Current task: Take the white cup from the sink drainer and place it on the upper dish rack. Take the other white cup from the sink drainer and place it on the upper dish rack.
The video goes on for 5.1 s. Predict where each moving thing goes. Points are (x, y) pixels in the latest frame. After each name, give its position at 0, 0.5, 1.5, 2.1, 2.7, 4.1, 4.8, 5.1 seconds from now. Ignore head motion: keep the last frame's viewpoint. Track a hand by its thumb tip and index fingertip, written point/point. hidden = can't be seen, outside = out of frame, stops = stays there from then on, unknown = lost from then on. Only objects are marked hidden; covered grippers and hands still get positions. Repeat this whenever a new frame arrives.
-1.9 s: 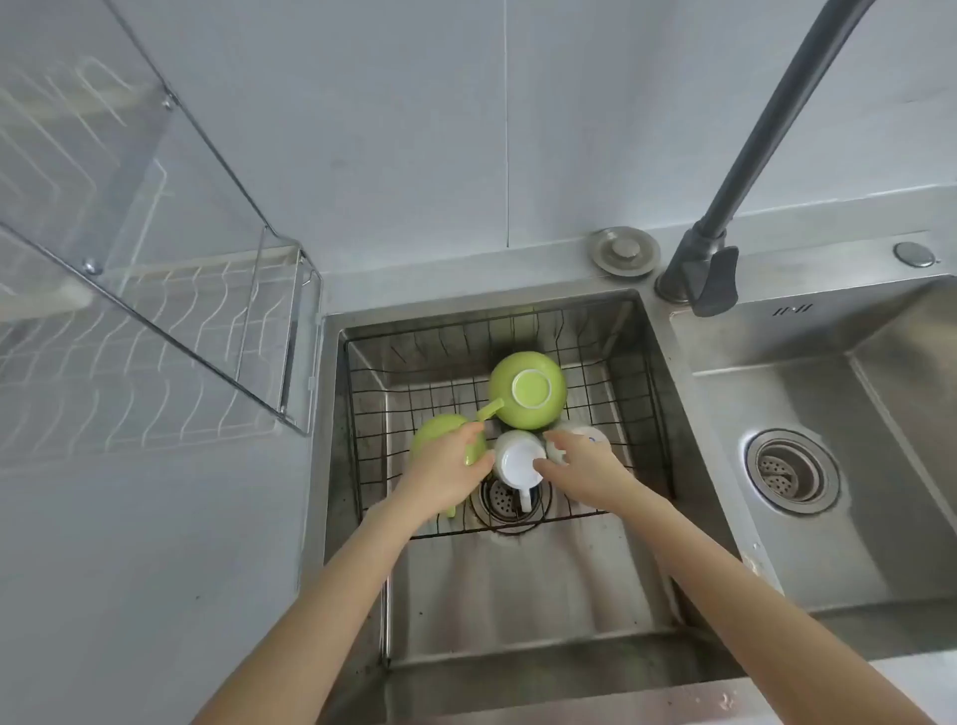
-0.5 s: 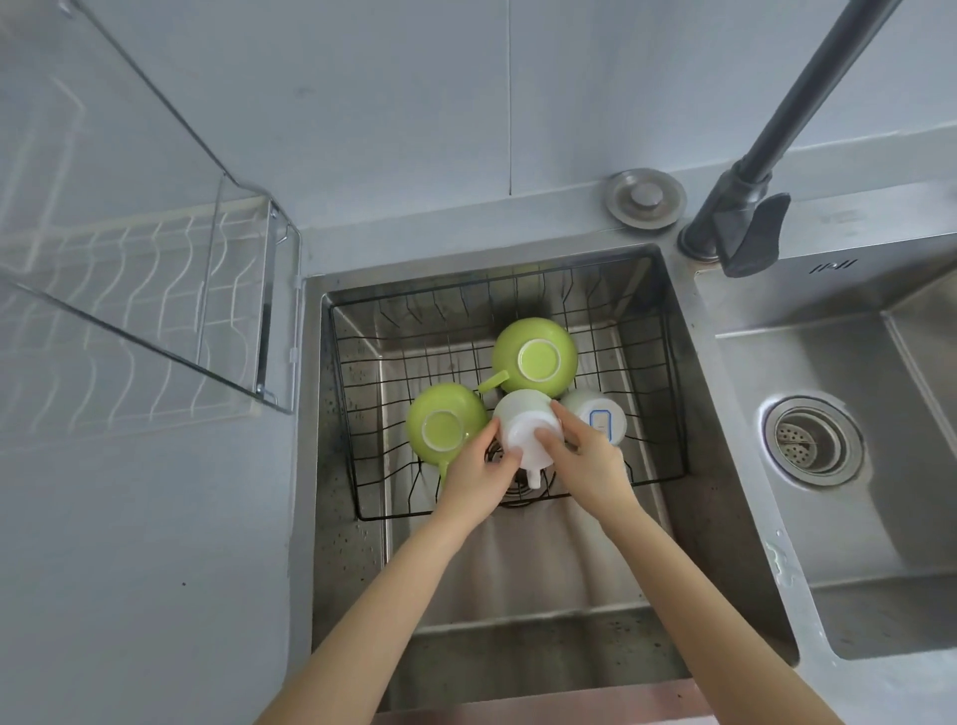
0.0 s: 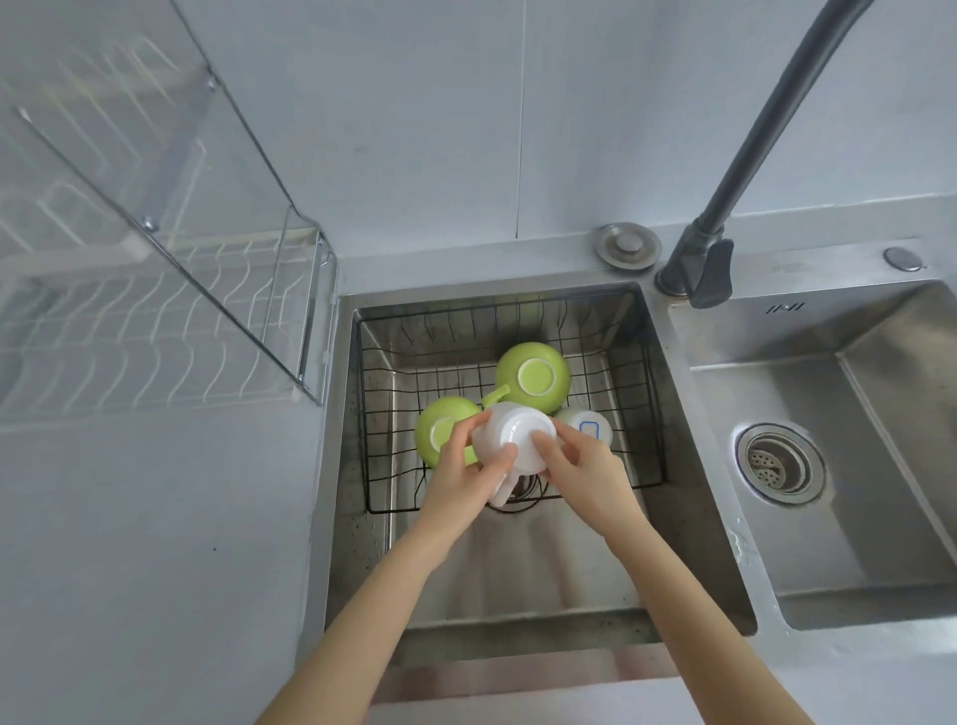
plain white mug: (514, 438) (431, 470) outside outside (4, 152) (55, 175) stops
left hand: (512, 447)/(502, 417) (412, 477)/(418, 445) outside outside outside outside (404, 362)/(402, 265) (514, 408)/(501, 341)
right hand: (531, 436)/(516, 434) (445, 520)/(454, 428) outside outside (22, 181)/(61, 106) outside (577, 397)/(576, 318) (631, 419)/(628, 356)

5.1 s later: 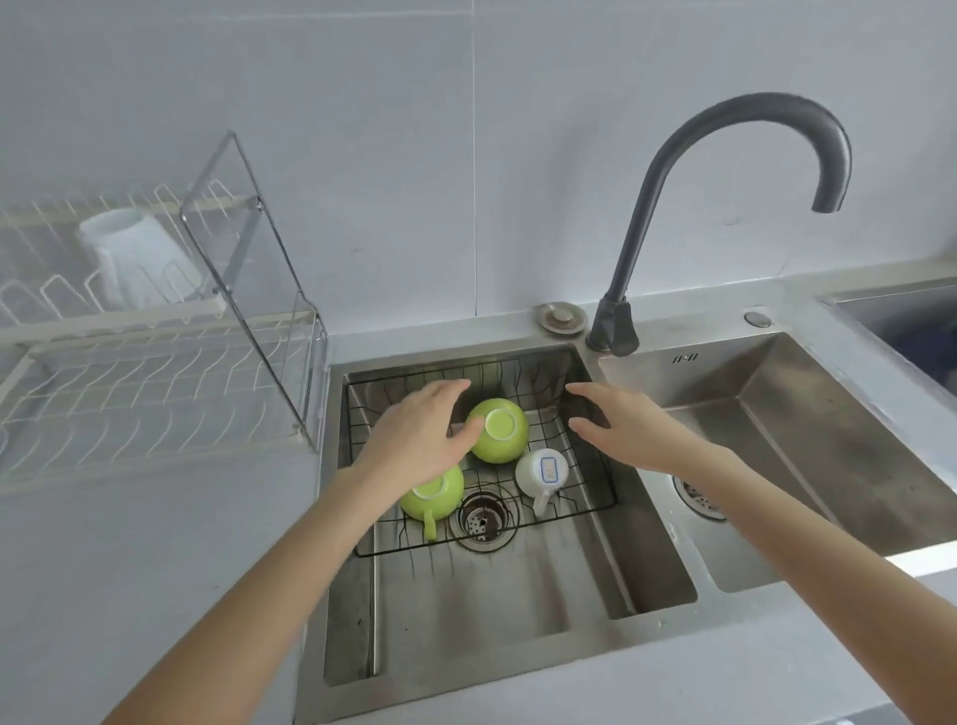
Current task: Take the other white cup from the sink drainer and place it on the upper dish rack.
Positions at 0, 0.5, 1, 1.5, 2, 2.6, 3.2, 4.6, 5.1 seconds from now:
white mug with blue label: (543, 472) (543, 472) (543, 472) (541, 471) (538, 465) (503, 460) (444, 489) outside outside
left hand: (485, 408)/(472, 367) (513, 457)/(502, 445) (528, 464)/(508, 465) (538, 457)/(531, 454) (534, 458)/(524, 454) (484, 450)/(494, 444) (412, 472)/(442, 477) outside outside
right hand: (570, 414)/(563, 375) (559, 447)/(568, 429) (555, 456)/(565, 455) (549, 458)/(556, 456) (548, 449)/(549, 448) (527, 478)/(521, 437) (446, 522)/(442, 440) outside outside

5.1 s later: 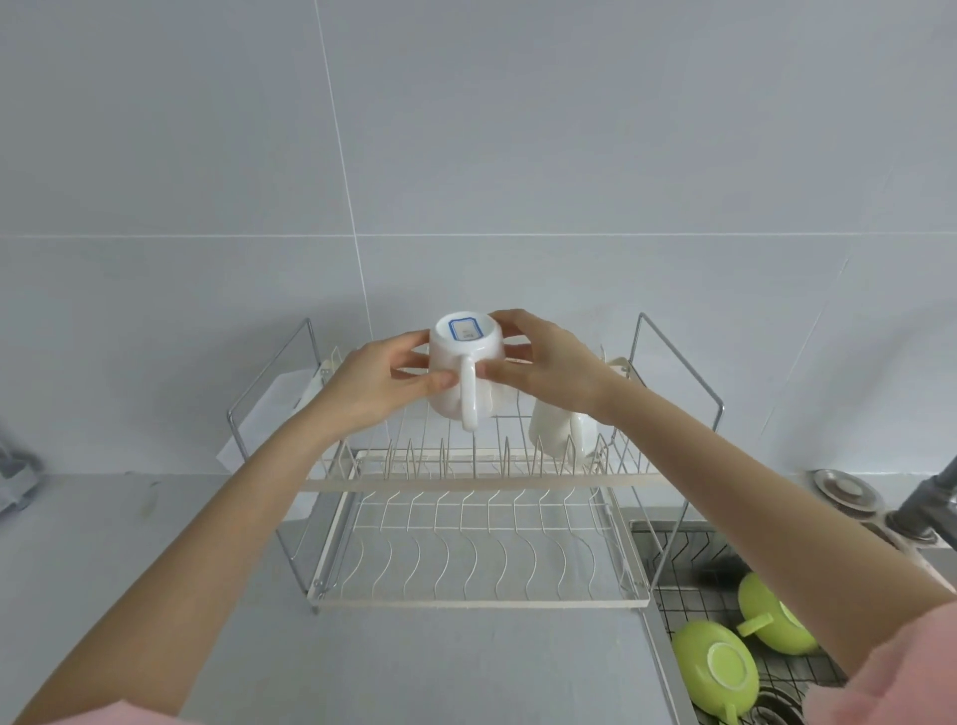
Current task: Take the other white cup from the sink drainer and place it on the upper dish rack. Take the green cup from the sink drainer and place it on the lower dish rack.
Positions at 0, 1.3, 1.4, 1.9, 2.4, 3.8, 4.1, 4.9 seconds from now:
white mug with blue label: (467, 365) (462, 406) stops
left hand: (458, 372)/(457, 327) (454, 417)/(449, 387) (452, 417)/(439, 376) (497, 375)/(482, 324) (772, 440)/(742, 373) (764, 631)/(718, 608) (734, 650)/(704, 642) (719, 662)/(672, 648)
right hand: (473, 364)/(480, 316) (464, 411)/(472, 366) (471, 411)/(475, 356) (543, 389)/(534, 336) (804, 416)/(775, 354) (816, 627)/(788, 606) (773, 647)/(759, 634) (741, 672)/(739, 645)

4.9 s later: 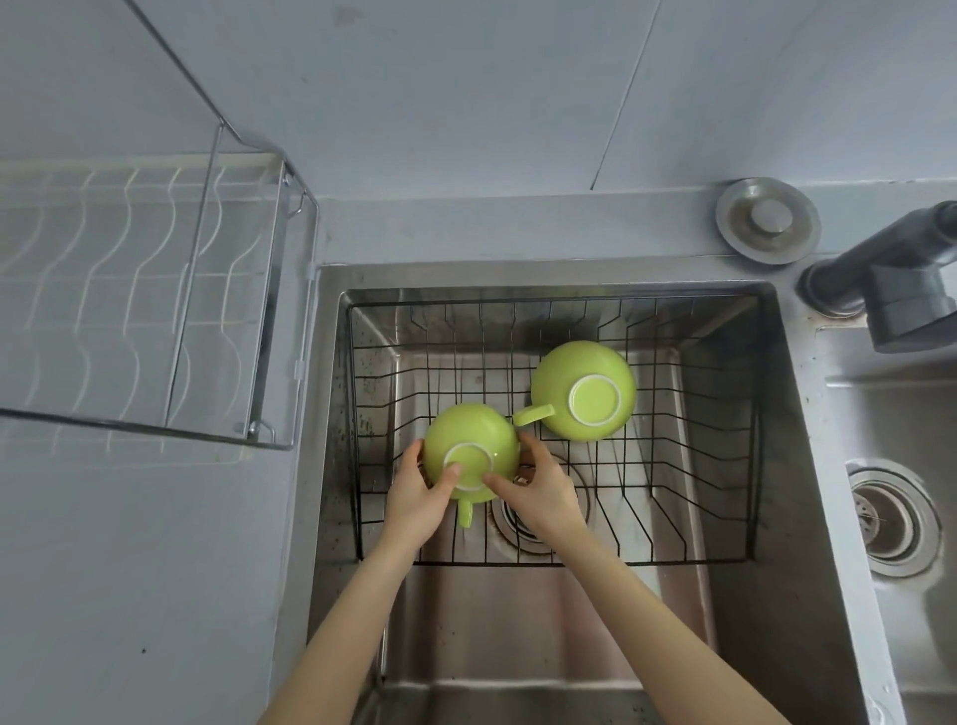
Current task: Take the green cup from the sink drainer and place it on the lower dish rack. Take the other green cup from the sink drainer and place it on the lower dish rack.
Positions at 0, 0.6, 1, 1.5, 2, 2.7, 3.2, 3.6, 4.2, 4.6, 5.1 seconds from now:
green cup with handle: (471, 451) (483, 479) (467, 539) (278, 613) (60, 572) (113, 365) (152, 317) (164, 307) (130, 310) stops
left hand: (461, 464)/(427, 437) (466, 505)/(436, 459) (436, 596)/(396, 519) outside/(155, 608) outside outside (36, 343)/(42, 275) (55, 337)/(57, 272) outside outside (265, 666)/(274, 535)
right hand: (480, 478)/(513, 433) (501, 520)/(531, 462) (490, 605)/(530, 515) (238, 723)/(326, 594) outside/(79, 545) (7, 438)/(126, 323) (52, 349)/(167, 270) (60, 334)/(161, 263) (19, 374)/(103, 266) (28, 577)/(61, 441) (395, 662)/(432, 538)

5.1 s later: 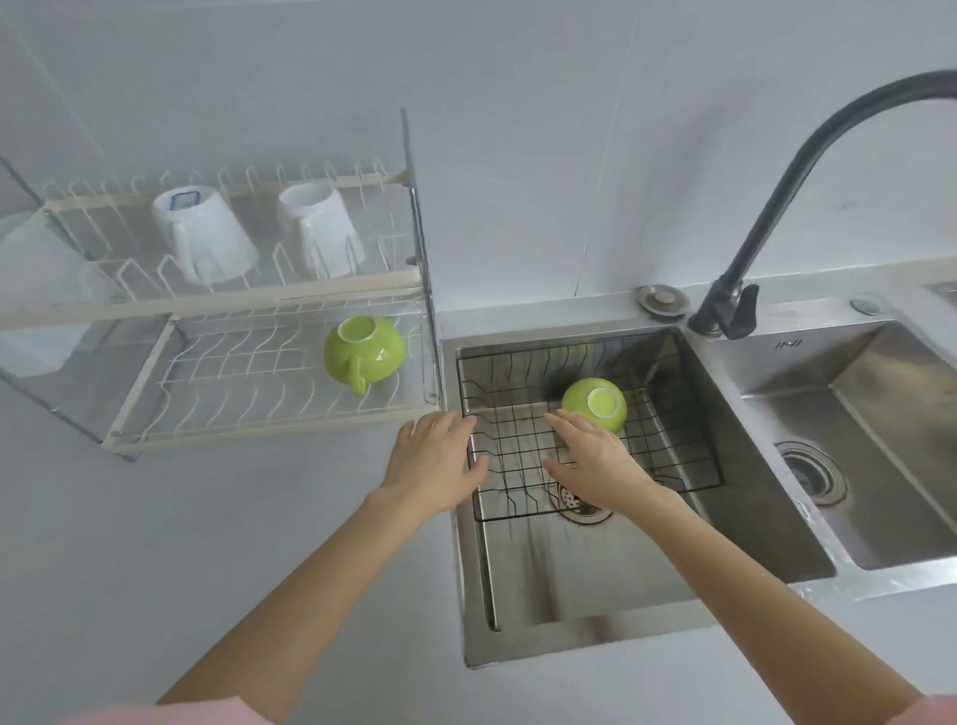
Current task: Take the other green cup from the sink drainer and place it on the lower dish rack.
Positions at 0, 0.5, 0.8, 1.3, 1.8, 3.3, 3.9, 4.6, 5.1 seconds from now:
green cup with handle: (594, 407) (594, 407) (594, 407) (594, 407) (595, 404) (508, 475) (336, 477) (242, 394) (254, 378)
left hand: (491, 450)/(479, 407) (597, 419)/(568, 389) (602, 405)/(575, 381) (602, 400)/(574, 385) (594, 397)/(565, 385) (486, 487)/(463, 456) (316, 512)/(293, 456) (230, 412)/(209, 383) (241, 383)/(227, 376)
right hand: (545, 454)/(548, 406) (641, 438)/(638, 400) (641, 423)/(638, 399) (627, 415)/(628, 419) (612, 411)/(610, 421) (533, 462)/(540, 456) (350, 456)/(381, 436) (240, 370)/(279, 355) (257, 354)/(283, 353)

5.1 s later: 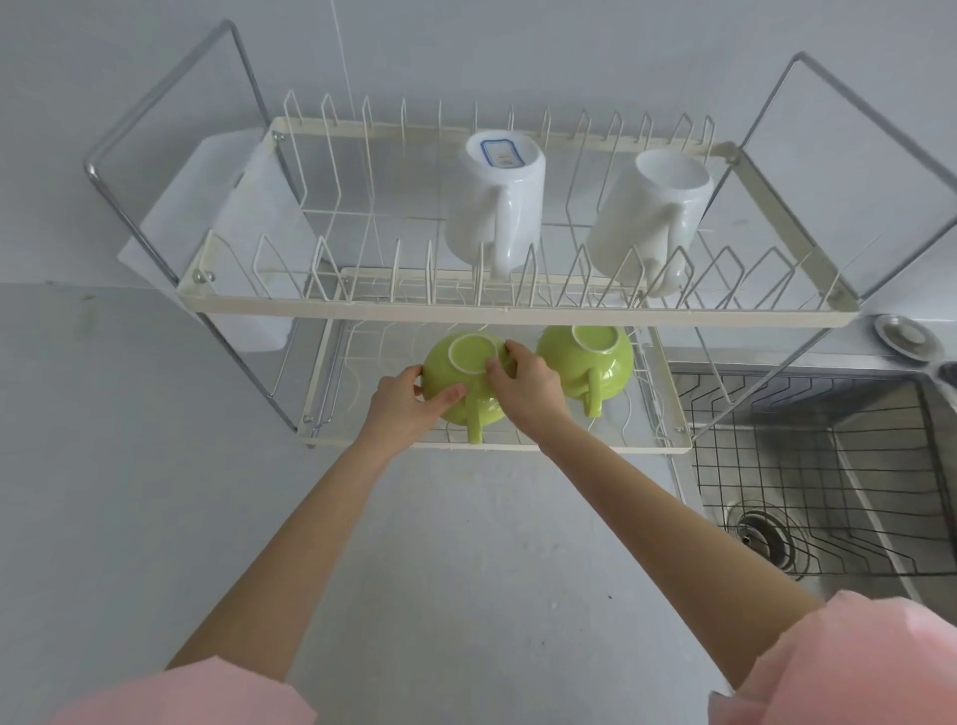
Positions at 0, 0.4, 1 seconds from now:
green cup with handle: (470, 377) (469, 369) (486, 359)
left hand: (467, 384)/(428, 365) (461, 373)/(434, 333) (478, 359)/(457, 329)
right hand: (493, 353)/(503, 350) (477, 387)/(504, 331) (496, 373)/(513, 335)

